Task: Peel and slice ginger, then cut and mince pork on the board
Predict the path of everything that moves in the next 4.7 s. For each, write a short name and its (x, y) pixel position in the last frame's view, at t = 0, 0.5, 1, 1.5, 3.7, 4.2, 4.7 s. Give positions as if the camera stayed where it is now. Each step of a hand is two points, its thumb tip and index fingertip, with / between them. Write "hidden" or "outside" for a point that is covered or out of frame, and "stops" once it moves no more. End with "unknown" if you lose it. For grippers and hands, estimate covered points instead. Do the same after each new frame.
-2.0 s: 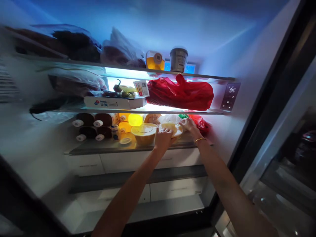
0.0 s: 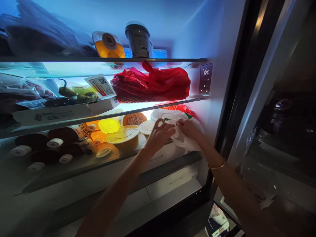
left hand: (170, 132)/(174, 133) (174, 138)/(176, 137) (172, 131)/(175, 126) (174, 136)/(177, 133) (177, 125)/(176, 124) (177, 120)/(175, 119) (174, 123)/(170, 121)
right hand: (178, 125)/(179, 127) (179, 128)/(180, 134) (181, 117)/(181, 121) (182, 115)/(183, 118) unknown

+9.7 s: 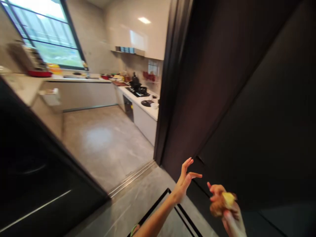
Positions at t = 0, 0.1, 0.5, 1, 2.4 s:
piece of ginger: (223, 203) (180, 172) (147, 125) (117, 94) (93, 74)
left hand: (189, 175)/(190, 159) (163, 161)/(166, 152) (133, 118)/(134, 117) (97, 97)/(97, 98) (76, 69)/(78, 71)
right hand: (227, 212)/(218, 204) (182, 176)/(180, 174) (145, 124)/(145, 128) (116, 94)/(115, 96) (92, 74)/(92, 75)

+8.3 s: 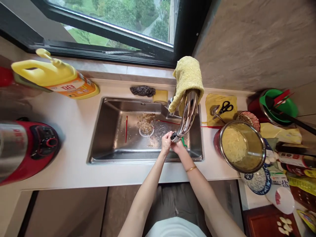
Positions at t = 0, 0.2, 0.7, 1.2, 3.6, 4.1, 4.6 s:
piece of ginger: hidden (174, 144) (176, 147) (178, 147) (169, 136) (170, 138) (163, 142)
green peeler: (183, 142) (183, 142) (183, 142) (183, 142) (157, 133) (154, 134) (150, 136)
left hand: (174, 134)/(174, 134) (172, 135)/(172, 135) (173, 139)/(172, 139) (175, 135)/(172, 135) (163, 135)/(170, 137) (169, 139)/(171, 136) (164, 144)/(164, 140)
right hand: (172, 133)/(168, 134) (177, 139)/(176, 139) (174, 138)/(174, 139) (177, 138)/(175, 133) (170, 129)/(168, 136) unknown

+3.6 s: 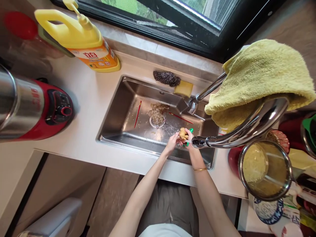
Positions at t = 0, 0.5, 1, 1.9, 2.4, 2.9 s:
piece of ginger: (183, 135) (185, 137) (176, 139) (167, 141) (167, 142) (165, 139)
green peeler: (190, 136) (187, 138) (184, 140) (180, 138) (178, 137) hidden
left hand: (179, 133)/(185, 136) (184, 139)/(185, 135) (178, 143)/(177, 137) (165, 143)/(168, 140) (166, 145)/(168, 141) (165, 142)/(165, 138)

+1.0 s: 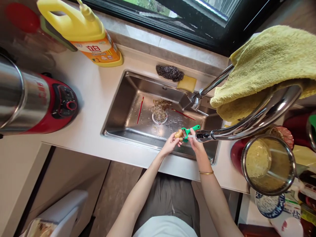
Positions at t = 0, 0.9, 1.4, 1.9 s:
piece of ginger: (179, 134) (170, 136) (170, 136) (168, 134)
left hand: (180, 138)/(180, 132) (168, 138)/(171, 135) (169, 140)/(171, 136) (168, 137)/(168, 133)

